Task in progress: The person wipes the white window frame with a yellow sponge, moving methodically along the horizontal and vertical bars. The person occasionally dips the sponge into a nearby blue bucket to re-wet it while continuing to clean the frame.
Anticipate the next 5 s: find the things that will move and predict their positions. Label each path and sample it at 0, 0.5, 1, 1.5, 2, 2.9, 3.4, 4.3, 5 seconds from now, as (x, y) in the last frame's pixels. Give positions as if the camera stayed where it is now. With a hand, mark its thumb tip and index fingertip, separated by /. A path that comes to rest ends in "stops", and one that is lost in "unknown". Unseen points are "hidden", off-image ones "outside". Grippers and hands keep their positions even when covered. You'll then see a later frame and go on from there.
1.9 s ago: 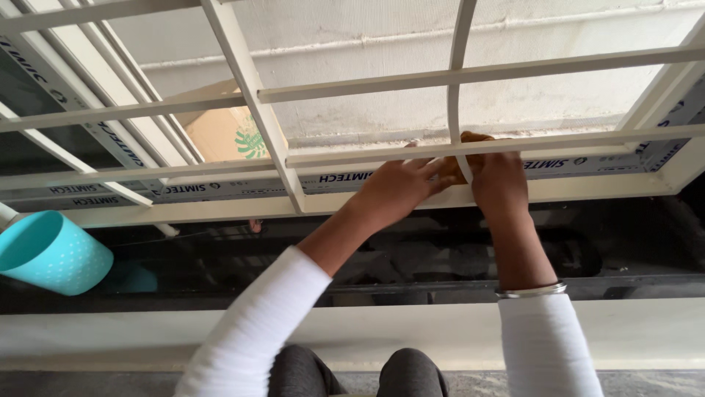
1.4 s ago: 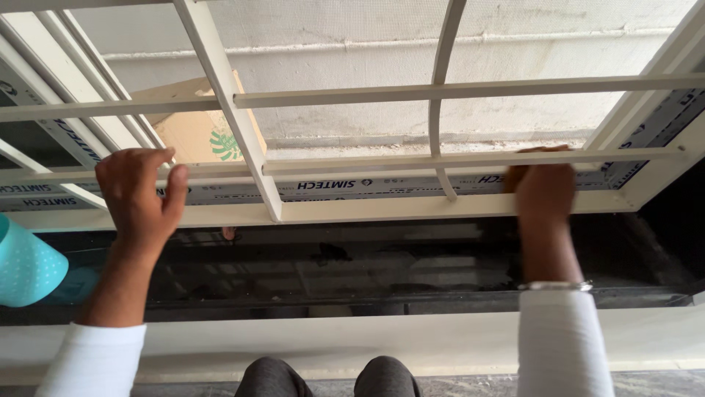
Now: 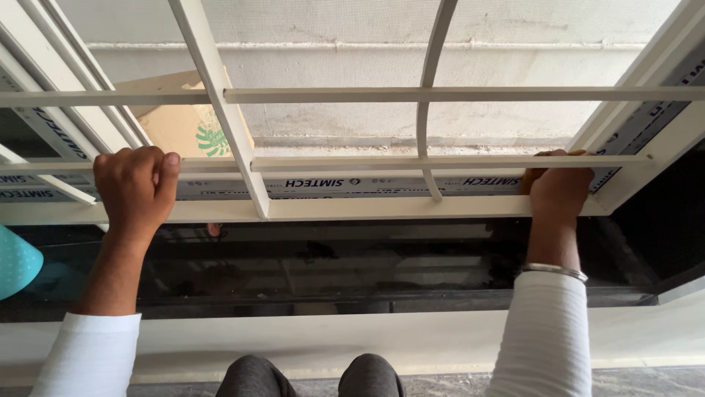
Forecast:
yellow cleaning cloth: (535, 174) (429, 177) (526, 175) (462, 179) (497, 164) (442, 152) (501, 133) (423, 123) (431, 117)
left hand: (173, 153)/(159, 186) (172, 154)/(158, 185) (166, 153)/(157, 185) stops
right hand: (546, 166)/(548, 159) (440, 179)/(447, 164) (532, 168)/(552, 152) (474, 176)/(487, 160) (495, 174)/(510, 163) (445, 170)/(449, 147) (480, 144)/(508, 121) (421, 141)/(416, 110) (422, 129)/(417, 105)

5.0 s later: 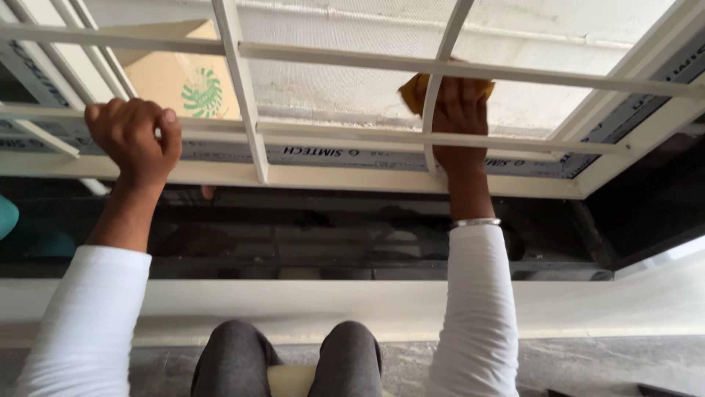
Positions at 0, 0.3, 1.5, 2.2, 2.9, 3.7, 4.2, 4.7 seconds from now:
yellow cleaning cloth: (441, 93) (547, 98) (429, 89) (493, 72) (497, 64) (369, 103) (398, 80) (425, 67)
left hand: (164, 109)/(157, 136) (162, 115)/(158, 135) (160, 115)/(157, 137) (163, 113)/(161, 138) (157, 118)/(157, 141) (155, 115)/(153, 143) (151, 118)/(148, 143) (150, 120)/(148, 140)
right hand: (430, 104)/(429, 79) (516, 100)/(513, 86) (433, 109)/(434, 80) (478, 104)/(488, 77) (479, 96)/(497, 74) (398, 105)/(384, 84) (417, 93)/(412, 70) (425, 96)/(428, 70)

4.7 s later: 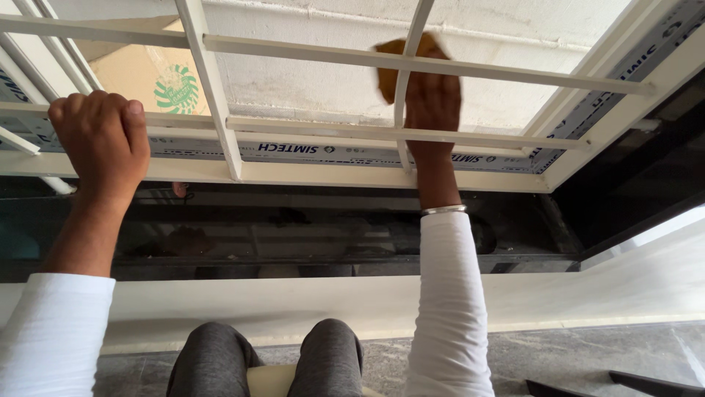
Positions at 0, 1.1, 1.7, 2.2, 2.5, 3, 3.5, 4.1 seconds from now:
yellow cleaning cloth: (405, 62) (388, 84) (365, 90) (377, 85) (442, 63) (388, 87) (452, 67) (455, 67)
sliding mesh window screen: (331, 46) (331, 46) (331, 46) (331, 46) (331, 46) (331, 46) (317, 10) (289, 13)
left hand: (127, 114)/(125, 136) (133, 102)/(135, 123) (130, 103)/(130, 123) (130, 99)/(126, 122) (139, 109)/(131, 127) (64, 84)/(51, 63) (73, 78)/(5, 24) (44, 56)/outside
right hand: (405, 90)/(408, 64) (385, 108)/(395, 73) (371, 114)/(371, 83) (379, 98)/(381, 72) (427, 90)/(442, 63) (393, 100)/(392, 75) (440, 92)/(454, 66) (440, 93)/(455, 69)

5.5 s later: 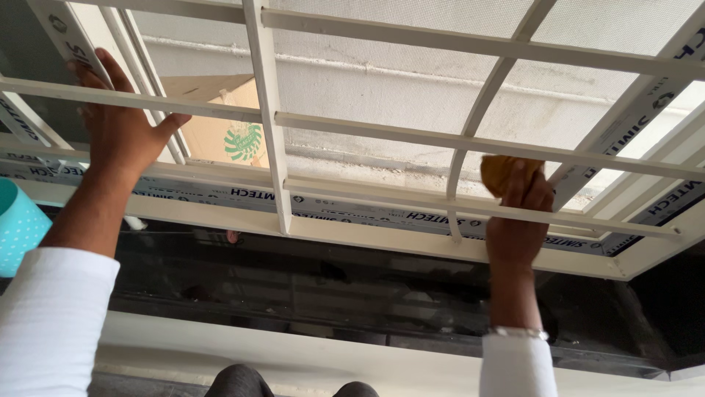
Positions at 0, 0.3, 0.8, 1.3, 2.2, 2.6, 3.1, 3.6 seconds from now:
yellow cleaning cloth: (509, 174) (501, 223) (577, 203) (562, 198) (467, 192) (458, 188) (477, 181) (477, 181)
sliding mesh window screen: (319, 86) (317, 88) (314, 89) (305, 88) (231, 93) (217, 87) (212, 83) (179, 74)
left hand: (188, 119)/(96, 57) (187, 117)/(99, 60) (178, 115)/(102, 62) (175, 115)/(109, 63) (158, 118)/(144, 123) (295, 211)/(288, 210) (392, 166)/(412, 148) (417, 202)/(384, 130)
right hand: (506, 190)/(523, 163) (516, 241)/(512, 214) (580, 196)/(597, 177) (566, 196)/(561, 164) (478, 197)/(446, 163) (468, 194)/(435, 157) (481, 185)/(467, 159) (479, 184)/(470, 158)

